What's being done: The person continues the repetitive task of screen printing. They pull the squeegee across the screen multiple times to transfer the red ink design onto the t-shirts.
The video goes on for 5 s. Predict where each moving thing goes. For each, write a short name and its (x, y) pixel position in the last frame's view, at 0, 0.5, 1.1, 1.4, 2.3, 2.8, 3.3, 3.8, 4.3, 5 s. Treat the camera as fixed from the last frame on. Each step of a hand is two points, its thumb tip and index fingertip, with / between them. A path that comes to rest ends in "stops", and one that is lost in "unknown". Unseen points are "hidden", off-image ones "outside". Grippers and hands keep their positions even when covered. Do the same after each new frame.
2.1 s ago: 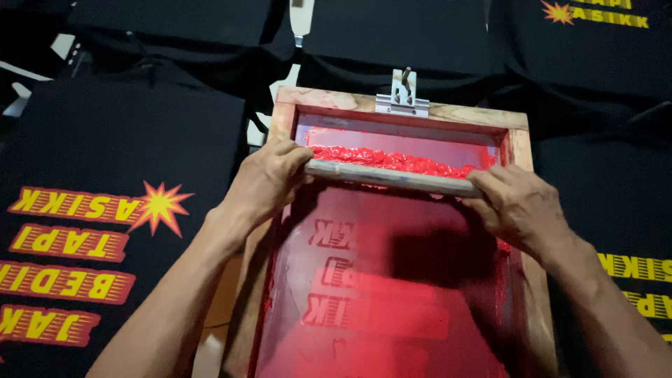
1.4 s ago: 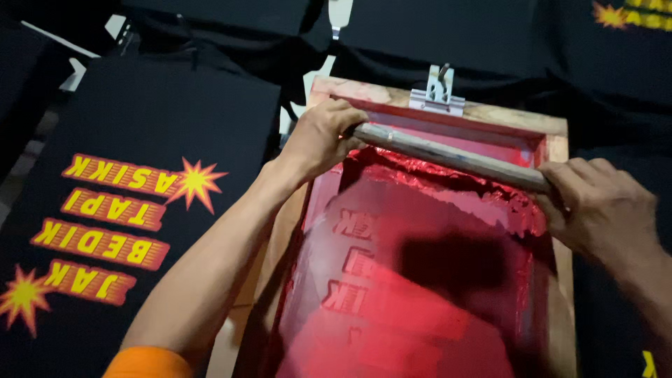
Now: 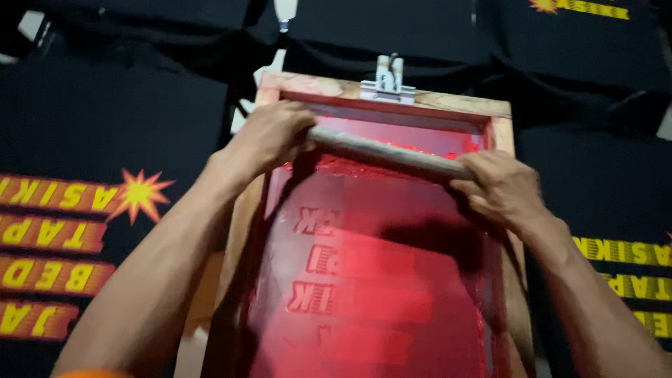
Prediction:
squeegee with wooden handle: (386, 155) (390, 157) (381, 159) (381, 157) (382, 162) (386, 220) (381, 347) outside outside (386, 330)
left hand: (307, 150)/(310, 139) (307, 165)/(306, 145) (300, 162)/(295, 152) (300, 161)/(299, 141) (291, 170)/(289, 161) (282, 227)/(287, 217) (267, 363)/(270, 354) outside outside (269, 352)/(265, 335)
right hand: (456, 192)/(460, 172) (461, 184)/(464, 166) (449, 186)/(453, 168) (448, 184)/(453, 166) (440, 190)/(473, 180) (448, 245)/(480, 239) (471, 359)/(487, 358) outside outside (500, 369)/(492, 348)

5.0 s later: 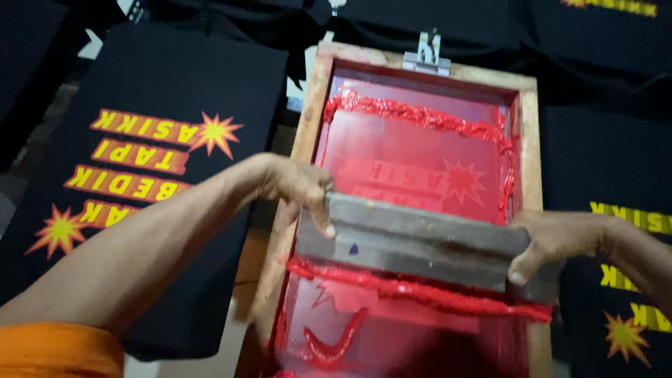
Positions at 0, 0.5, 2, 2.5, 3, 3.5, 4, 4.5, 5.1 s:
squeegee with wooden handle: (422, 246) (418, 135) (423, 121) (418, 194) (401, 342) (397, 341) (404, 328) (430, 141) (428, 138)
left hand: (328, 242)/(321, 236) (349, 131)/(355, 121) (352, 127)/(348, 118) (337, 195)/(334, 188) (307, 356)/(303, 345) (305, 355)/(312, 330) (319, 334)/(318, 320) (341, 143)/(333, 123) (347, 133)/(353, 125)
right hand: (519, 288)/(513, 279) (489, 171)/(487, 146) (466, 150)/(502, 137) (463, 222)/(501, 211) (467, 361)/(497, 357) (462, 377)/(491, 350) (477, 367)/(471, 353) (486, 180)/(509, 173) (486, 169)/(494, 157)

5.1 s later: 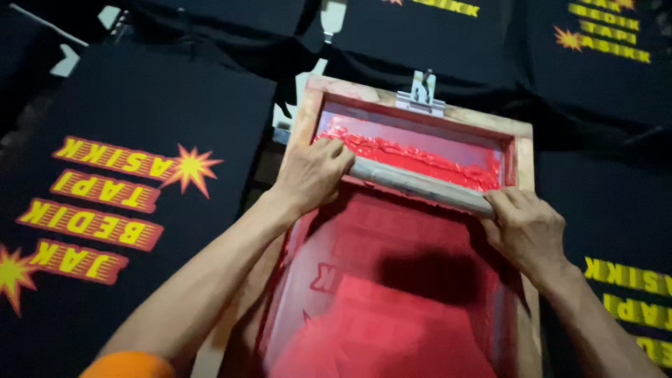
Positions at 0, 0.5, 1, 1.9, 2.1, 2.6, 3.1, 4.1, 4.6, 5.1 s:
squeegee with wooden handle: (420, 187) (417, 158) (415, 180) outside outside outside (413, 272) (421, 154) (417, 166) (404, 267)
left hand: (334, 179)/(340, 172) (338, 156)/(333, 144) (331, 185)/(326, 171) outside outside outside (315, 275)/(305, 258) (343, 154)/(346, 140) (346, 170)/(335, 154) (319, 263)/(313, 254)
right hand: (481, 221)/(490, 208) (466, 185)/(498, 178) (468, 210)/(502, 205) outside outside outside (492, 322)/(513, 320) (482, 188)/(496, 176) (459, 199)/(499, 192) (453, 301)/(496, 293)

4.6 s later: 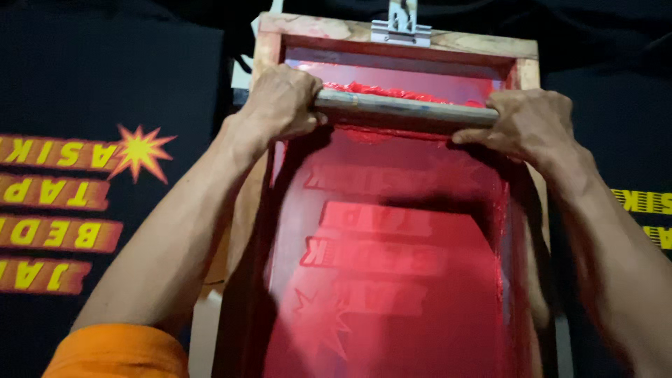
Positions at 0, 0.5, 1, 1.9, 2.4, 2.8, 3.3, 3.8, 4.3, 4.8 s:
squeegee with wooden handle: (404, 111) (397, 228) outside (412, 141) (393, 150) (406, 97) (405, 91) (397, 175) (392, 352) outside
left hand: (324, 127)/(308, 108) (303, 236)/(295, 228) outside (311, 161)/(290, 134) (299, 174)/(304, 150) (315, 110)/(316, 91) (324, 106)/(311, 90) (307, 184)/(298, 174) outside/(280, 372) outside
right hand: (454, 145)/(500, 131) (454, 257)/(500, 244) outside (482, 185)/(497, 166) (476, 183)/(482, 164) (481, 135)/(493, 117) (452, 127)/(496, 110) (450, 209)/(494, 195) (489, 368)/(493, 356) outside

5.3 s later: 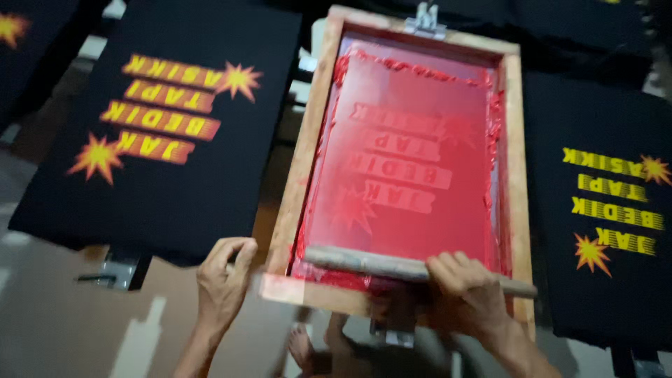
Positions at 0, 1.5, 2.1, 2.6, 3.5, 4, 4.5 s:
squeegee with wooden handle: (415, 271) (423, 252) (423, 259) (425, 255) (435, 260) (435, 267) (442, 252)
left hand: (251, 251)/(255, 255) (250, 283)/(254, 285) (270, 261)/(279, 281) (274, 254)/(274, 282) (275, 257)/(284, 282) stops
right hand: (434, 293)/(439, 289) (451, 276)/(457, 272) (443, 269)/(450, 275) (442, 259)/(452, 270) (460, 279)/(462, 264) (465, 292)/(467, 270) (471, 281)/(478, 266)

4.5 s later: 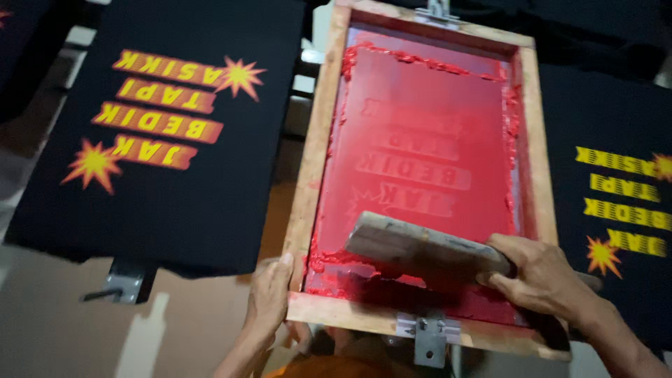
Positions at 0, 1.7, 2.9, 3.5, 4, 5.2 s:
squeegee with wooden handle: (457, 255) (482, 61) (454, 244) (534, 258) (495, 264) (460, 299)
left hand: (284, 264)/(296, 289) (302, 304)/(292, 292) (292, 275)/(299, 299) (295, 275)/(299, 303) (295, 277)/(300, 305) (304, 281)/(311, 310)
right hand: (487, 285)/(494, 270) (507, 90)/(520, 79) (488, 267)/(494, 257) (576, 266)/(571, 255) (535, 272)/(528, 254) (473, 312)/(472, 294)

